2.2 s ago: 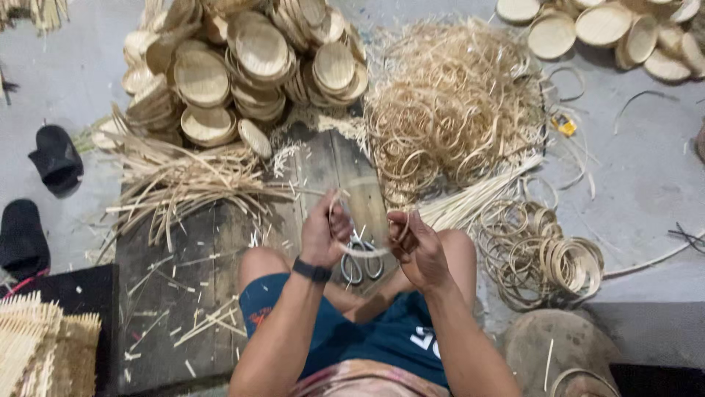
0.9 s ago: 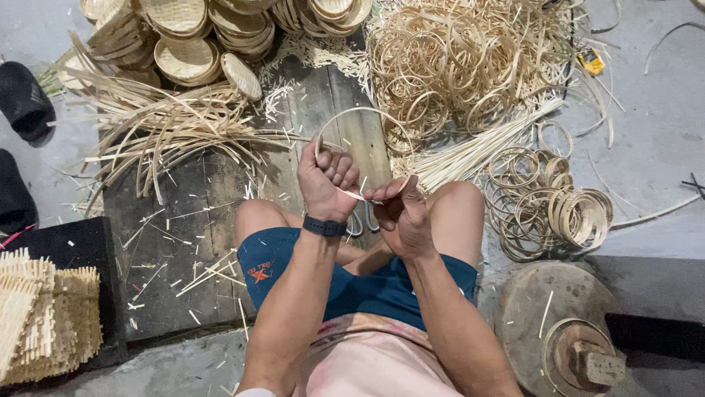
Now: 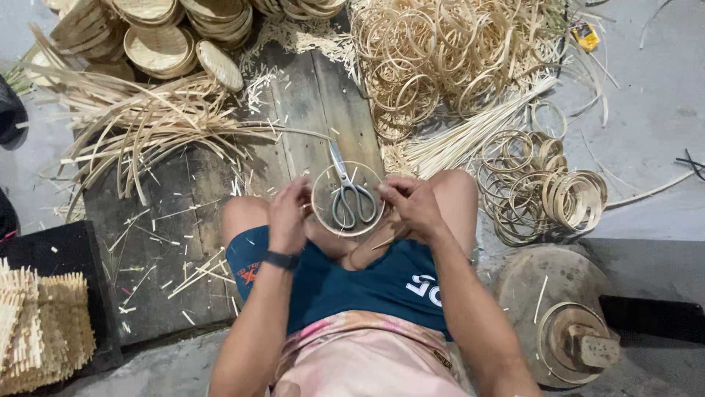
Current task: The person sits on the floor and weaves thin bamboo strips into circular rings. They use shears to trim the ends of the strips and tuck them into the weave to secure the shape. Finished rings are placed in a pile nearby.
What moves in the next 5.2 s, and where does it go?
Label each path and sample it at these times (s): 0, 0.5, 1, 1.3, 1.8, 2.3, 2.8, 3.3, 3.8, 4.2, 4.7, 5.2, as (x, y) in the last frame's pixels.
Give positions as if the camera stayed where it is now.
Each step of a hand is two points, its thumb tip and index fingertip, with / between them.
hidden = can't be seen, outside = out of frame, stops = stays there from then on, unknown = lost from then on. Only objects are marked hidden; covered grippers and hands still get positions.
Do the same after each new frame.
bamboo strip ring: hidden hidden hidden hidden (219, 152) (365, 222) (362, 224) (389, 254) (413, 244) (411, 239) (407, 244) (409, 247)
thin bamboo binding strip: hidden hidden hidden hidden hidden (441, 206) (452, 208) (426, 249) (441, 236) (440, 258) (431, 271) (455, 249)
bunch of flat bamboo strips: (154, 124) (154, 124) (140, 133) (154, 127) (140, 155) (191, 146) stops
left hand: (298, 182)/(307, 184) (216, 164)/(192, 169) (227, 125)/(179, 115) (248, 135)/(252, 138) (225, 148)/(223, 144) (330, 213)/(318, 198) (260, 169)/(274, 173) (370, 213)/(357, 224) (378, 216)/(387, 218) (399, 222)/(402, 227) (413, 227)/(409, 234) (417, 240)/(412, 246)
right hand: (383, 182)/(379, 185) (383, 206)/(376, 202) (387, 216)/(380, 217) (385, 209)/(378, 210) (382, 208)/(374, 213) (429, 193)/(410, 199) (498, 182)/(464, 180) (428, 221)/(433, 228) (452, 202)/(456, 198) (440, 234)/(423, 219) (437, 242)/(420, 229) (428, 241)/(433, 231)

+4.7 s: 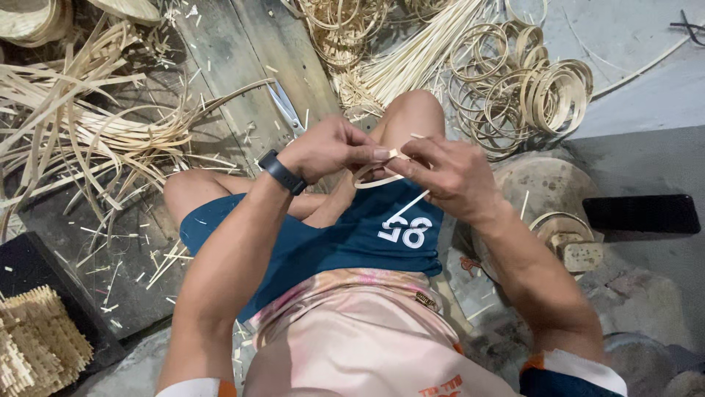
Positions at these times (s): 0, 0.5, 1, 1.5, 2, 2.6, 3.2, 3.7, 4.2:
bamboo strip ring: (380, 176) (383, 178) (396, 135) (363, 119) (366, 133) (369, 137) (363, 137) (389, 154) (337, 131)
thin bamboo binding strip: (410, 205) (436, 174) (431, 140) (380, 158) (371, 169) (368, 172) (370, 170) (361, 157) hidden
left hand: (384, 154)/(382, 161) (392, 167)/(388, 174) (375, 143)/(383, 155) (348, 161)/(356, 154) (350, 167)/(356, 163) (353, 170)/(358, 163) (348, 167)/(353, 163) (361, 178)/(369, 175) (344, 171)/(344, 168)
right hand: (414, 169)/(391, 159) (404, 169)/(407, 157) (419, 169)/(434, 148) (391, 156)/(402, 163) (380, 161)/(376, 157) (370, 167)/(368, 166) (376, 177)/(374, 175) (362, 148)/(365, 149) (340, 154)/(345, 146)

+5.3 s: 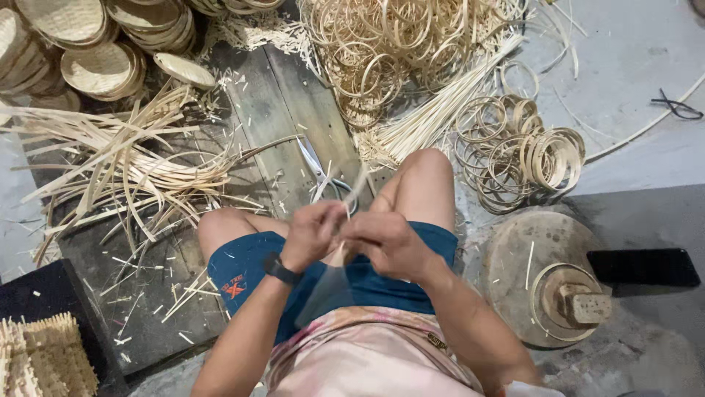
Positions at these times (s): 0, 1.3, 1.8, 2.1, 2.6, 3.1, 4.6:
bamboo strip ring: (352, 198) (335, 188) (365, 253) (360, 259) (308, 215) (323, 222) (380, 191)
thin bamboo binding strip: hidden (338, 233) (382, 222) (362, 189) (371, 230) (351, 206) (386, 256)
left hand: (340, 209)/(343, 206) (297, 178)/(302, 182) (329, 212)/(344, 210) (354, 222)/(353, 213) (325, 204)/(332, 202) (338, 211)/(341, 203) (355, 194)/(356, 187)
right hand: (348, 244)/(347, 237) (415, 240)/(388, 209) (357, 194)/(356, 197) (357, 193)/(363, 202) (361, 216)/(364, 166) (357, 202)/(359, 200) (365, 215)/(376, 229)

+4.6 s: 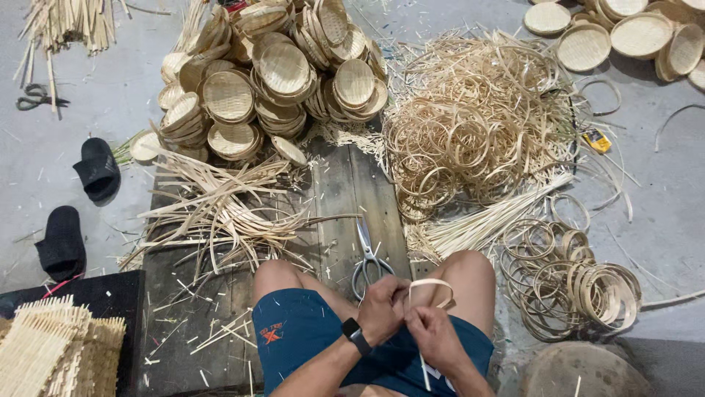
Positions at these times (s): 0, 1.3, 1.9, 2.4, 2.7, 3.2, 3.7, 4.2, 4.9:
bamboo strip ring: (427, 294) (293, 267) (338, 243) (335, 251) (320, 262) (305, 273) (353, 298) (374, 318) (371, 302)
metal shears: (369, 259) (368, 271) (357, 288) (357, 294) (351, 302) (376, 271) (374, 261) stops
thin bamboo binding strip: (423, 364) (316, 246) (366, 228) (362, 233) (353, 228) hidden hidden hidden hidden
left hand: (405, 290)/(407, 284) (276, 259)/(286, 251) (319, 258)/(321, 251) (320, 262)/(322, 255) (314, 266)/(314, 263) (279, 264)/(285, 267) (334, 269)/(341, 272) (349, 248)/(355, 285) (352, 264)/(348, 278)
right hand: (409, 316)/(418, 333) (361, 283)/(372, 276) (364, 313)/(378, 298) (359, 326)/(378, 311) (360, 321)/(369, 316) (363, 288)/(379, 284) (357, 284)/(354, 261) (359, 290)/(352, 277) (382, 265)/(376, 280)

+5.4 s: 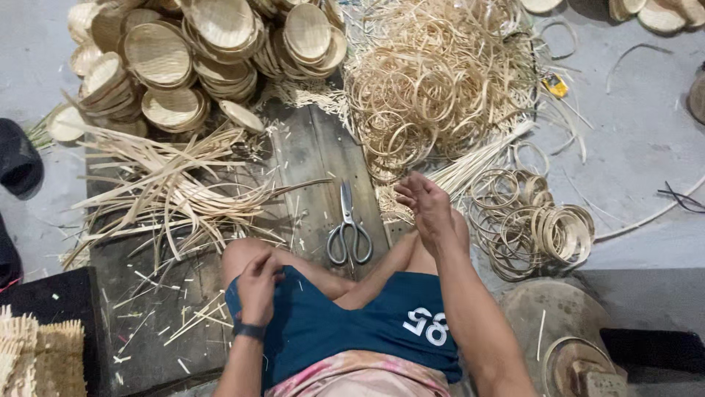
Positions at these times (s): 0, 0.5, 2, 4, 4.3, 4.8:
left hand: (273, 260)/(272, 251) (238, 286)/(238, 280) (194, 209)/(190, 200) (182, 268)/(179, 260) (202, 246)/(201, 256) (203, 240)/(197, 243)
right hand: (410, 183)/(403, 188) (311, 249)/(301, 237) (304, 229)/(307, 227) (525, 145)/(504, 145) (498, 173)/(483, 178) (502, 227)/(504, 213)

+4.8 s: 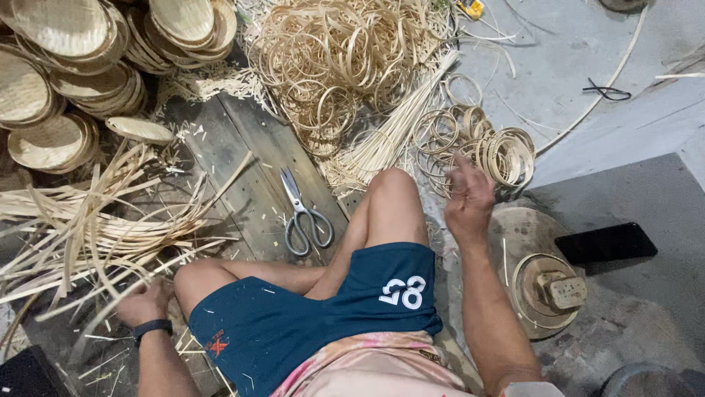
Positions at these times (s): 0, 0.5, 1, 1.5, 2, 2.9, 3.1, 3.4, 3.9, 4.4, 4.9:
bamboo strip ring: hidden (63, 285) (250, 281) (273, 302) (224, 323) (207, 337) (211, 334) (222, 328) (226, 323) (233, 267) (237, 267)
thin bamboo binding strip: hidden hidden (344, 232) (330, 226) (303, 261) (249, 333) (256, 323) (262, 303) (257, 318) (250, 286) (251, 289)
left hand: (153, 276)/(148, 280) (16, 325)/(20, 323) (68, 339)/(94, 332) (156, 345)/(184, 347) (173, 326)/(175, 338) (211, 313)/(211, 327) (217, 313)/(218, 320) (225, 314)/(229, 320) (229, 320)/(234, 330) (231, 300)/(240, 296) (237, 298)/(246, 294)
right hand: (456, 173)/(455, 157) (355, 219)/(350, 220) (340, 215)/(315, 223) (331, 208)/(320, 224) (250, 265)/(256, 262) (240, 310)/(205, 322) (233, 307)/(213, 311) (235, 314)/(224, 307) (231, 320)/(219, 309) (257, 293)/(250, 283) (259, 292)/(261, 288)

